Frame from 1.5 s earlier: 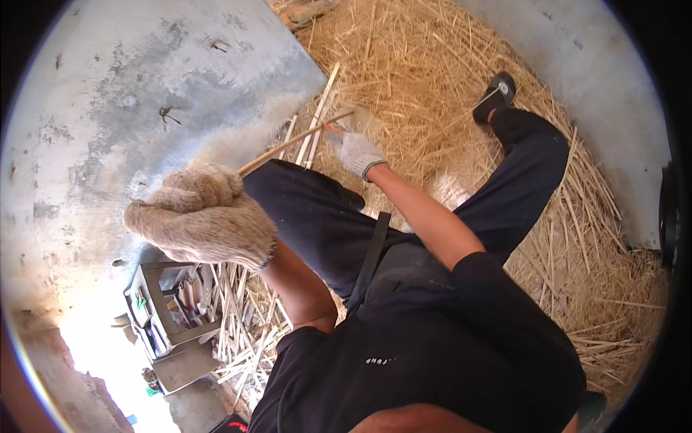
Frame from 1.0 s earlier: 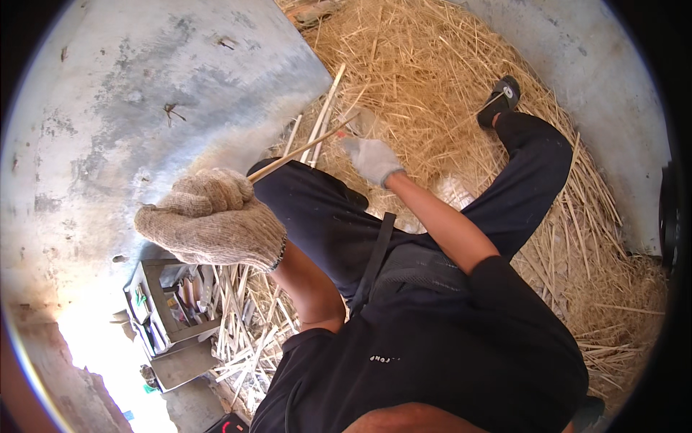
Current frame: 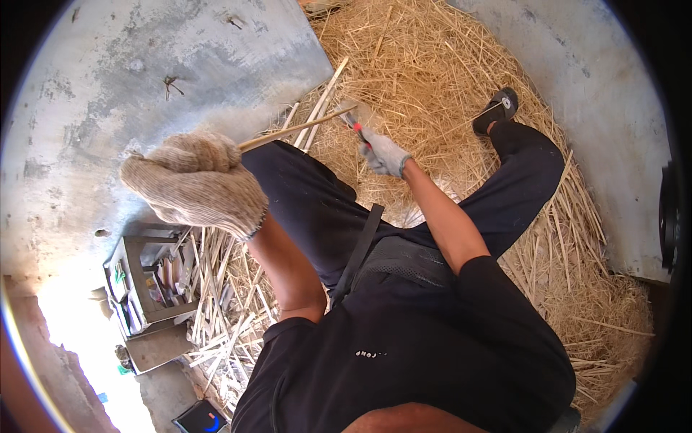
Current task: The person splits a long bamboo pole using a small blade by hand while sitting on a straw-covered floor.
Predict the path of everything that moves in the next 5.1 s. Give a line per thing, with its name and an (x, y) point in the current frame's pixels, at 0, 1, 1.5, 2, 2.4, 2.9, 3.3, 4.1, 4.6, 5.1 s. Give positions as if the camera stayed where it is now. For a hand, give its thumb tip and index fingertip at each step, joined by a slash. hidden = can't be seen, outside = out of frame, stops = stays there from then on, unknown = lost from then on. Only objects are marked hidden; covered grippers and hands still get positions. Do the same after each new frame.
red-handled utility knife: (357, 128) (341, 128) (330, 100) (349, 122) (350, 123) (344, 113) (352, 103) (367, 100) (377, 110) (361, 111)
long thin shaved bamboo strip: (277, 135) (276, 142) (269, 140) (276, 133) (277, 126) (283, 88) (279, 94) (305, 48) (276, 70) (303, 51)
left hand: (133, 161)/(183, 185) (138, 175)/(193, 200) (137, 176)/(194, 199) (135, 184)/(203, 200) (128, 187)/(201, 175) (98, 135)/(193, 143) (124, 122)/(186, 155) (222, 21)/(254, 49) (106, 78)/(184, 76) (191, 72)/(276, 55)
right hand: (363, 127)/(365, 152) (336, 126)/(350, 134) (334, 109)/(340, 122) (358, 123)/(354, 144) (365, 117)/(360, 141) (346, 120)/(360, 131) (348, 107)/(360, 116) (367, 106)/(370, 124) (376, 114)/(374, 119) (363, 116)/(370, 124)

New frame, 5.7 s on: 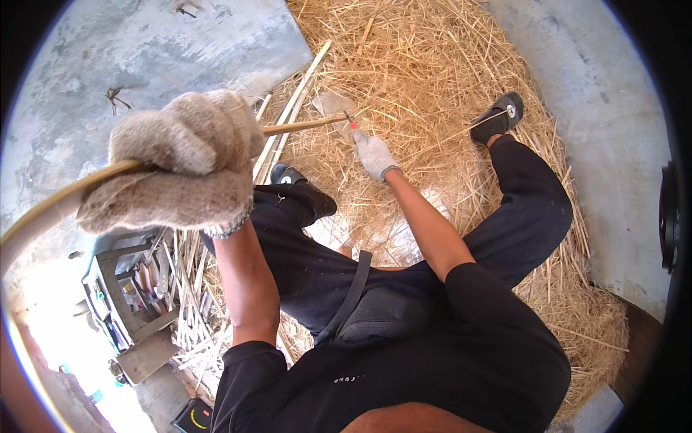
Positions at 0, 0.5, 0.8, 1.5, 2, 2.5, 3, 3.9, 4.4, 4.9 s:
red-handled utility knife: (355, 127) (350, 123) (336, 112) (368, 119) (354, 141) (340, 118) (337, 114) (331, 113) (340, 121) (348, 120)
long thin shaved bamboo strip: (262, 131) (274, 122) (275, 110) (234, 126) (259, 125) (247, 123) (252, 124) (258, 120) (232, 134) (233, 123)
left hand: (92, 241)/(193, 170) (100, 243)/(214, 174) (86, 225)/(196, 152) (75, 248)/(136, 188) (102, 253)/(195, 187) (80, 247)/(162, 178) (74, 221)/(147, 178) (74, 233)/(149, 179) (79, 233)/(145, 182) (82, 234)/(156, 164)
right hand: (355, 130)/(359, 150) (354, 113)/(355, 134) (335, 117)/(347, 127) (367, 121)/(368, 137) (353, 144)/(365, 153) (341, 122)/(351, 137) (338, 119)/(338, 139) (331, 123)/(334, 136) (359, 117)/(341, 133) (343, 125)/(352, 124)

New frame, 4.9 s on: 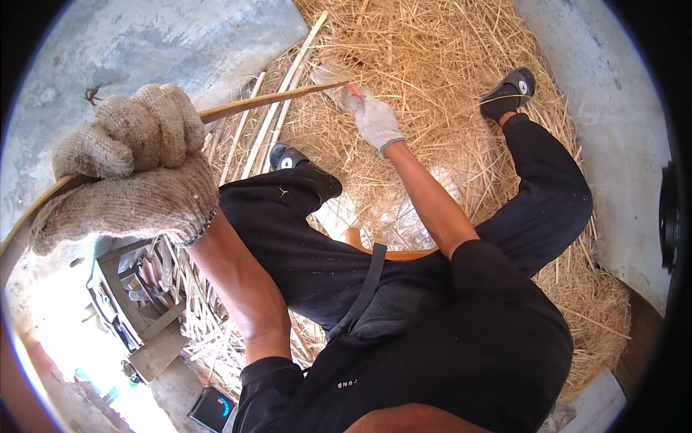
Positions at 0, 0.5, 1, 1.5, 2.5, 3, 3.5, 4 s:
red-handled utility knife: (355, 94) (348, 89) (344, 90) (350, 86) (371, 101) (365, 74) (351, 159) (337, 185)
long thin shaved bamboo strip: (220, 111) (248, 99) (203, 116) (229, 103) (214, 89) (191, 164) (312, 237) (344, 253)
left hand: (60, 282)/(126, 179) (56, 273)/(134, 178) (51, 258)/(104, 188) (51, 274)/(120, 187) unknown
right hand: (350, 100)/(359, 98) (340, 92)/(350, 97) (353, 88)/(349, 106) (344, 93)/(355, 98) (364, 101)/(374, 111) (365, 84)/(368, 94) (356, 181)/(364, 180) (344, 202)/(346, 200)

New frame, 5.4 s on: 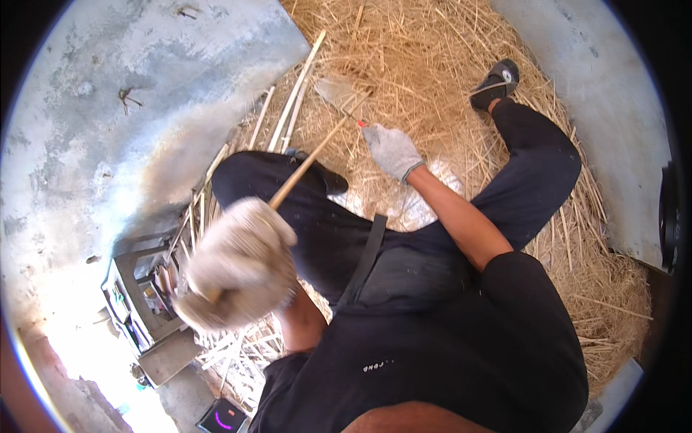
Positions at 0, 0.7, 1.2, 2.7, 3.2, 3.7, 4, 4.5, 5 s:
red-handled utility knife: (361, 124) (348, 104) (360, 96) (317, 177) (306, 194) (369, 128) (298, 228) (370, 140) (313, 178)
long thin shaved bamboo strip: (297, 174) (268, 167) (283, 140) (253, 186) (285, 189) (302, 194) (270, 208) (306, 213) (293, 213)
left hand: (175, 312)/(266, 283) (147, 276)/(197, 253) (139, 256)/(188, 260) (126, 416)/(175, 388) (135, 400)/(215, 370) (179, 414)/(260, 376) (152, 401)/(228, 372) (227, 396)/(272, 370) (208, 418)/(258, 378)
right hand: (357, 133)/(367, 136) (356, 113)/(362, 122) (360, 100)/(373, 108) (327, 197)/(337, 199) (319, 206)/(328, 207) (370, 130)/(383, 148) (321, 251)/(322, 234) (367, 146)/(377, 148) (324, 193)/(335, 193)

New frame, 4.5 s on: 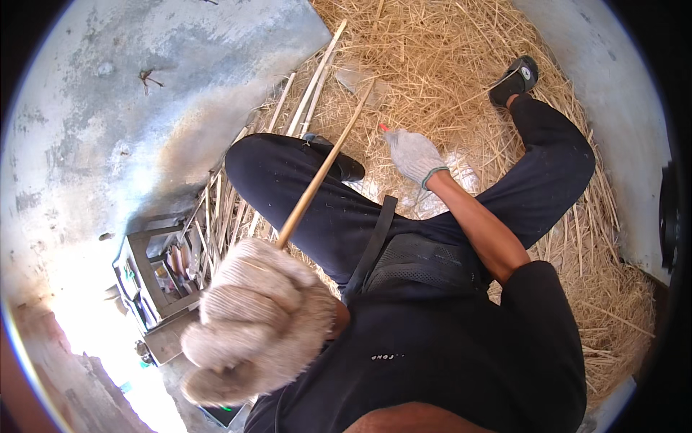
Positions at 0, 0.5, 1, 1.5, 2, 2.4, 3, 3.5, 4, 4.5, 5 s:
red-handled utility knife: (385, 129) (326, 161) (386, 101) (383, 120) (350, 137) (394, 122) (404, 121) (415, 148) stops
long thin shaved bamboo strip: (316, 182) (303, 184) (341, 193) (351, 190) (290, 180) (304, 179) (196, 135) hidden hidden hidden hidden
long rough flat bamboo strip: hidden hidden hidden hidden hidden hidden hidden hidden (260, 161) (259, 156) (242, 126)
left hand: (222, 362)/(271, 341) (201, 388)/(258, 350) outside/(337, 364) (215, 405)/(304, 363) (156, 359)/(215, 332) (175, 367)/(241, 332) (117, 279)/(119, 262) (203, 269)/(195, 279) (286, 155)/(275, 151) (276, 153)/(267, 149) (242, 135)/(237, 123)
right hand: (382, 135)/(392, 137) (337, 177)/(348, 178) (386, 110)/(398, 120) (381, 126)/(390, 131) (358, 143)/(365, 152) (390, 117)/(403, 137) (408, 127)/(413, 151) (416, 150)/(427, 173) (418, 149)/(431, 175) (417, 151)/(429, 175) (417, 155)/(425, 172)

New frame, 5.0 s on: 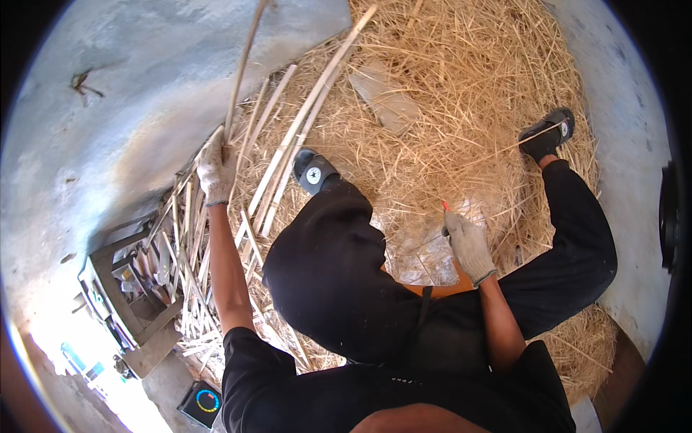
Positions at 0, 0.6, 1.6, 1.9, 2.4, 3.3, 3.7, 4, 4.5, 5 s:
red-handled utility knife: (446, 208) hidden hidden (590, 202) (541, 255) (438, 329) (390, 260) (460, 193) (429, 350) (403, 255)
long rough flat bamboo strip: (228, 132) (462, 126) hidden hidden outside outside outside (481, 426) outside (454, 415)
left hand: (227, 144)/(221, 128) (279, 140)/(301, 78) unknown
right hand: (451, 218)/(451, 233) (643, 141)/(581, 87) unknown

